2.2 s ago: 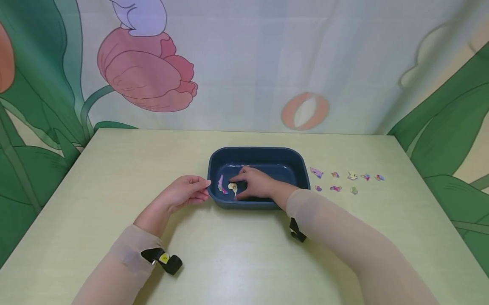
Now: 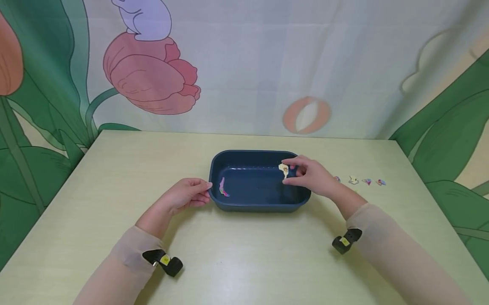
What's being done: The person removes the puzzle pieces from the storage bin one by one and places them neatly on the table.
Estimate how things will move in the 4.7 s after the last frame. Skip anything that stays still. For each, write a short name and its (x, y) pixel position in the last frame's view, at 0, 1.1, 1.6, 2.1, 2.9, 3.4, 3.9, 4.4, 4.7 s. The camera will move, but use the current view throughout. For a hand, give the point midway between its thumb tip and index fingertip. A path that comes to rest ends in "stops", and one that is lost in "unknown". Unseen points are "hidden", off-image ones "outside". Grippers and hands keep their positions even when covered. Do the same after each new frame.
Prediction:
pale yellow puzzle piece: (284, 169) (311, 175) (325, 178) (338, 182) (362, 190) (370, 193) stops
right hand: (280, 171) (305, 176) (317, 178) (329, 181) (350, 187) (357, 189) (357, 189) (337, 174) (308, 168)

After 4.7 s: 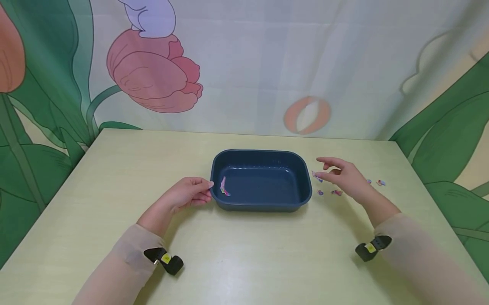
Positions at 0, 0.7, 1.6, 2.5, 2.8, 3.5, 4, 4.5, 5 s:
curved pink and purple puzzle piece: (223, 186) (223, 186) (223, 186) (227, 186) (232, 181) (264, 176) (285, 171) (306, 174) (326, 179)
right hand: (310, 165) (263, 164) (233, 179) (229, 183) (236, 180) (264, 175) (284, 170) (303, 173) (321, 177)

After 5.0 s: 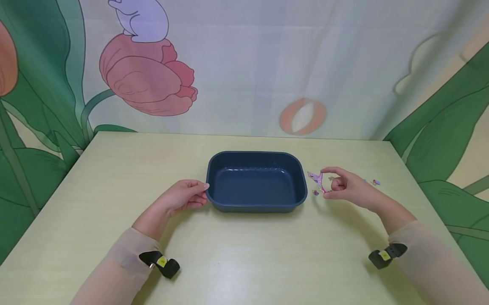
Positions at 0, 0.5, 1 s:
curved pink and purple puzzle piece: (320, 183) (337, 188) (355, 193)
right hand: (316, 181) (331, 185) (348, 188)

